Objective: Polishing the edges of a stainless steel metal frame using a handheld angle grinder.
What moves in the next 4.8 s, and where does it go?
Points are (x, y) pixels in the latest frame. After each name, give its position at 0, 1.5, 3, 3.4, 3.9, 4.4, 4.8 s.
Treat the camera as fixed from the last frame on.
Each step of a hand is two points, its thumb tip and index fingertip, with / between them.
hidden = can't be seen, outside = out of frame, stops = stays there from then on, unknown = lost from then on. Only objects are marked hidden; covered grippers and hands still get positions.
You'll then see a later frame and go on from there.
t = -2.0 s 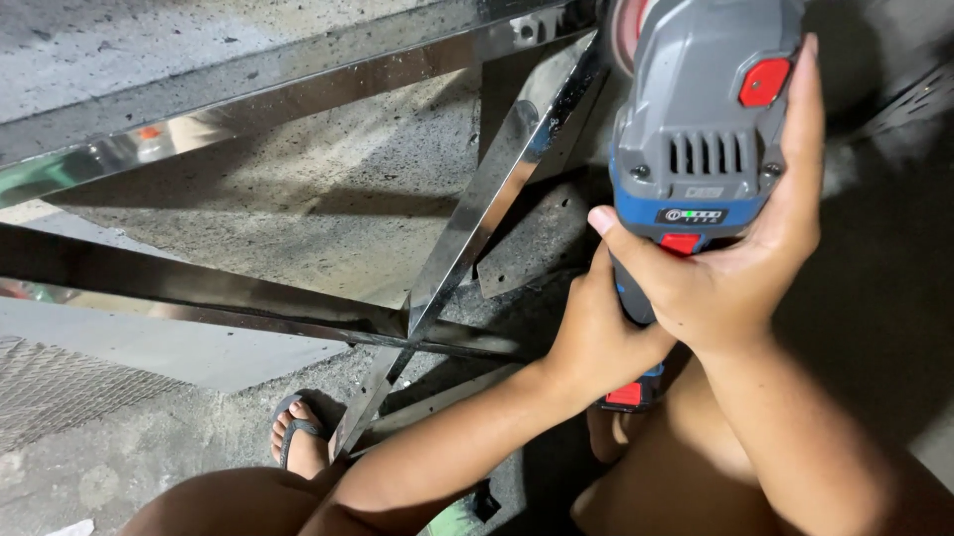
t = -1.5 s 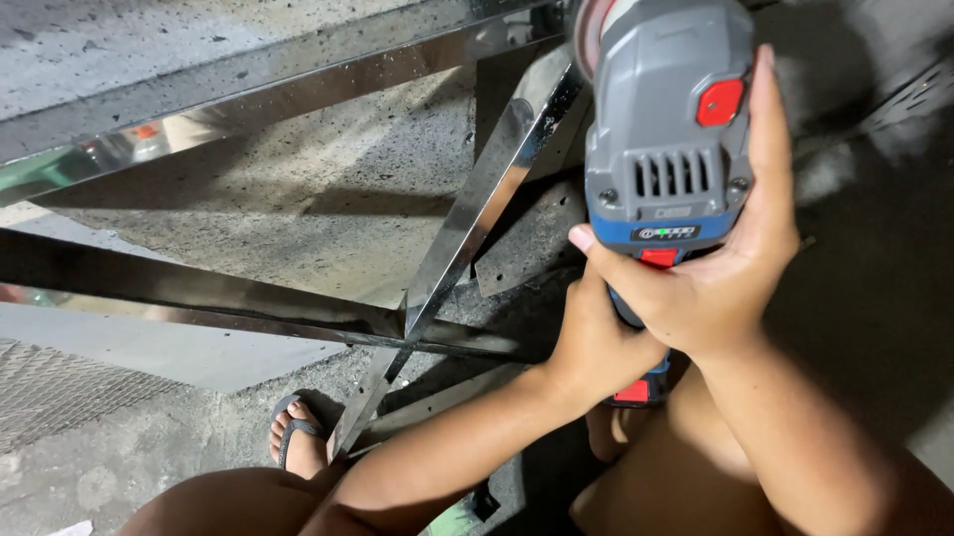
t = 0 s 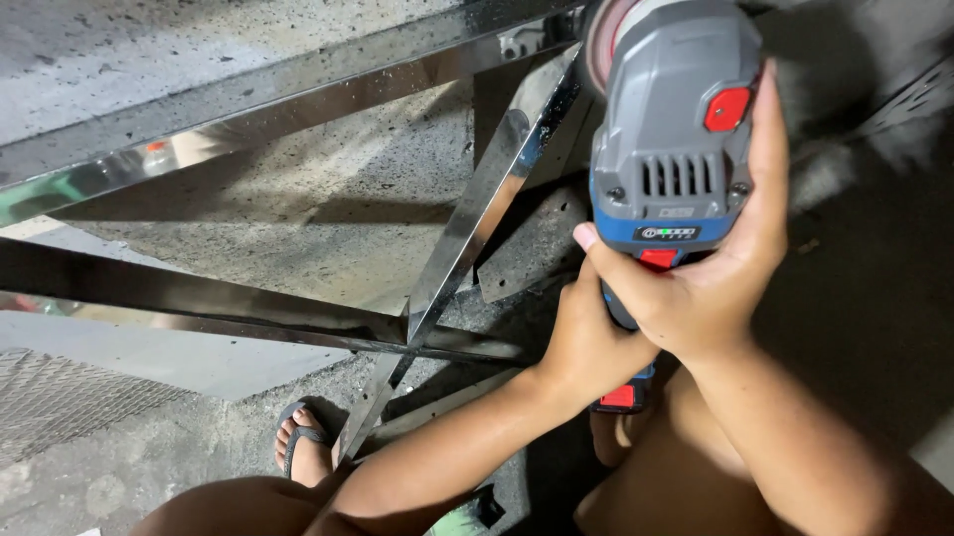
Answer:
blue and gray cordless angle grinder: (666, 189) (642, 212) (686, 162) (631, 192) (637, 189) (671, 176) (615, 203)
left hand: (666, 311)/(632, 238) (665, 308)/(660, 255) (663, 304)/(629, 226) (645, 306)/(619, 243) (639, 309)/(607, 239) (651, 310)/(618, 235) (637, 307)/(614, 250)
right hand: (593, 222)/(772, 78) (569, 243)/(731, 98) (589, 198)/(801, 52) (550, 226)/(732, 63) (550, 223)/(738, 73) (573, 213)/(775, 71) (536, 242)/(703, 79)

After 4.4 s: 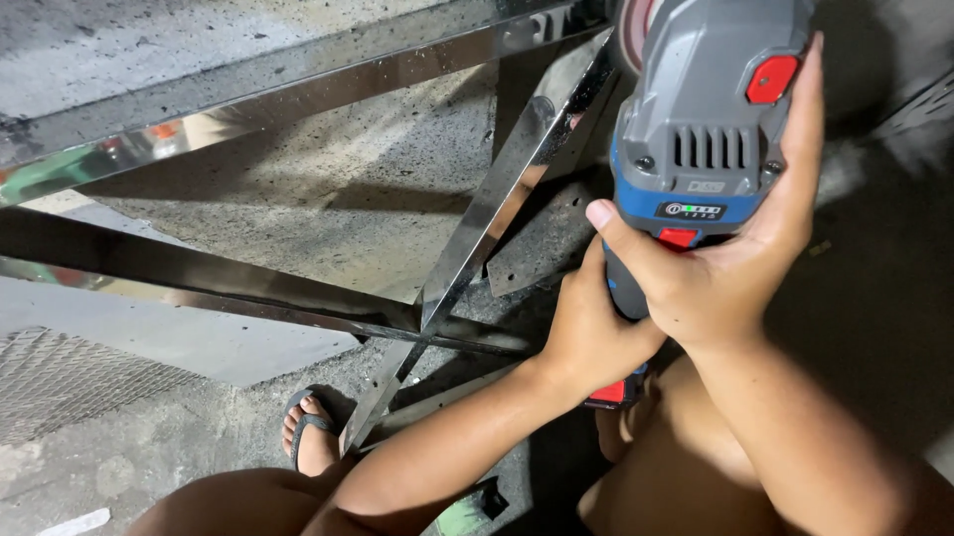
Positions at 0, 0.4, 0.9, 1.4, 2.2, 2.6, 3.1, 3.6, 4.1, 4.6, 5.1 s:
blue and gray cordless angle grinder: (699, 165) (642, 192) (692, 173) (649, 189) (663, 174) (662, 172) (753, 122) (783, 109) (782, 120) (749, 129) (745, 127)
left hand: (671, 302)/(638, 226) (658, 298)/(635, 241) (666, 303)/(635, 233) (659, 298)/(638, 238) (666, 296)/(635, 232) (660, 295)/(626, 235) (699, 280)/(662, 221) (713, 278)/(675, 222) (717, 278)/(678, 212) (705, 282)/(668, 202) (706, 281)/(672, 197)
right hand: (600, 199)/(818, 56) (561, 228)/(743, 64) (594, 211)/(807, 64) (564, 225)/(751, 61) (576, 210)/(775, 45) (569, 216)/(767, 46) (640, 155)/(893, 8) (662, 142)/(917, 1) (664, 150)/(930, 1) (641, 165)/(892, 15) (638, 159)/(893, 9)

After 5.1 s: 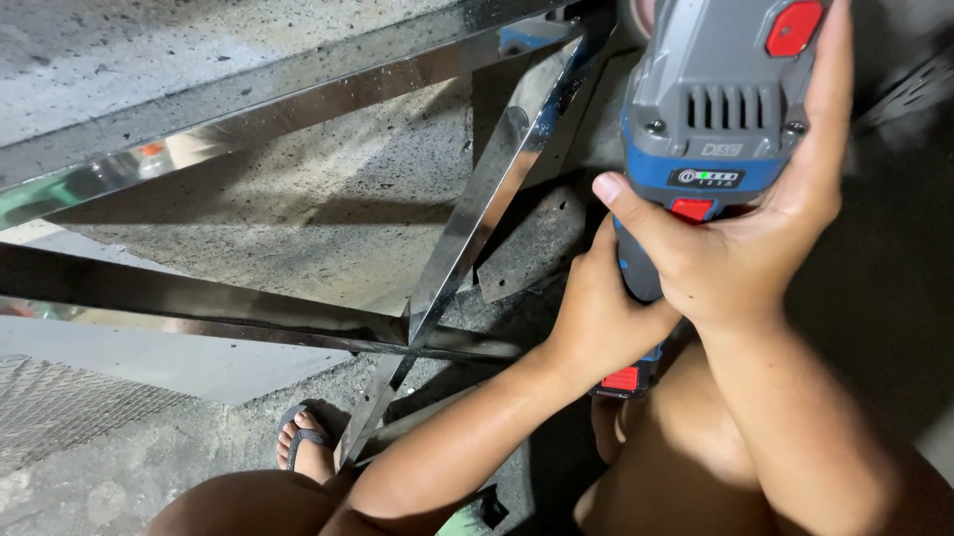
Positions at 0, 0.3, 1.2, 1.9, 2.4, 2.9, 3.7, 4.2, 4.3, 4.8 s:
blue and gray cordless angle grinder: (713, 131) (724, 124) (718, 133) (745, 126) (716, 141) (752, 124) (662, 169) (718, 163) (717, 160) (586, 178)
left hand: (685, 283)/(649, 201) (689, 282)/(650, 212) (687, 287)/(650, 209) (692, 287)/(658, 224) (682, 289)/(641, 205) (691, 283)/(659, 230) (673, 295)/(645, 228) (650, 314)/(609, 250) (641, 323)/(612, 252) (586, 330)/(554, 273)
right hand: (609, 166)/(844, 13) (614, 160)/(852, 13) (609, 177)/(840, 16) (629, 165)/(877, 14) (610, 188)/(836, 19) (647, 161)/(875, 15) (573, 209)/(769, 31) (631, 236)/(781, 137) (679, 224)/(746, 123) (587, 229)/(562, 197)

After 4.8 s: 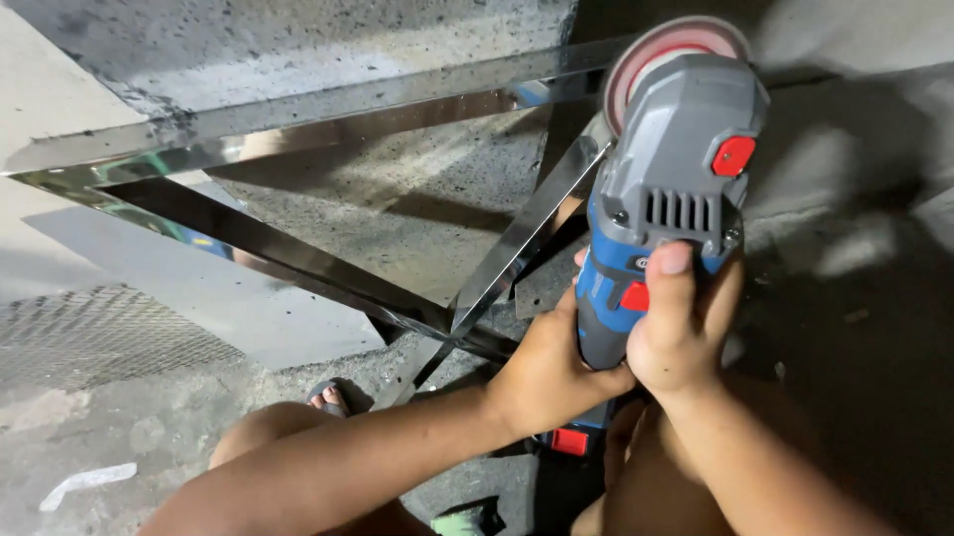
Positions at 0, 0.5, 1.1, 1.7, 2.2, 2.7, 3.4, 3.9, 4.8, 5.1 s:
blue and gray cordless angle grinder: (666, 223) (660, 243) (677, 238) (644, 250) (680, 243) (654, 253) (644, 255) (684, 247) (680, 254) (663, 257)
left hand: (641, 362)/(613, 305) (637, 380)/(615, 302) (651, 379)/(623, 299) (636, 373)/(605, 286) (649, 376)/(621, 293) (649, 363)/(613, 314) (644, 364)/(608, 316) (660, 367)/(625, 310) stops
right hand: (673, 268)/(643, 236) (652, 267)/(673, 213) (673, 263)/(702, 205) (637, 277)/(660, 215) (675, 265)/(700, 203) (650, 279)/(659, 216) (645, 277)/(655, 215) (665, 281)/(674, 219) stops

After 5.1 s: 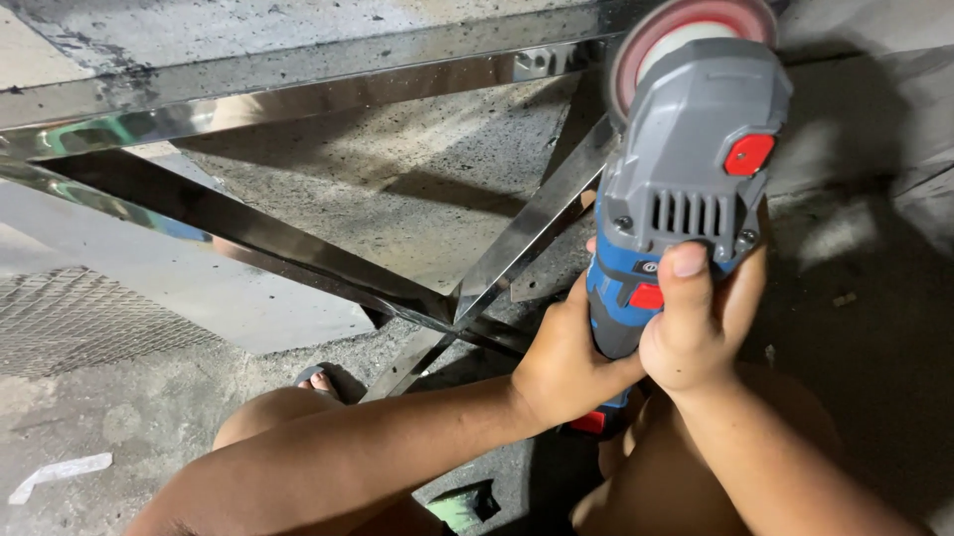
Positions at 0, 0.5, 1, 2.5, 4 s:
blue and gray cordless angle grinder: (675, 228) (680, 227) (659, 231) (712, 209) (686, 208)
left hand: (666, 341)/(629, 287) (665, 346)/(625, 286) (659, 338)/(620, 285) (673, 346)/(646, 263) (655, 343)/(621, 253)
right hand: (680, 251)/(692, 185) (683, 248)/(695, 182) (682, 247)/(692, 183) (720, 231)/(737, 167) (689, 233)/(707, 161)

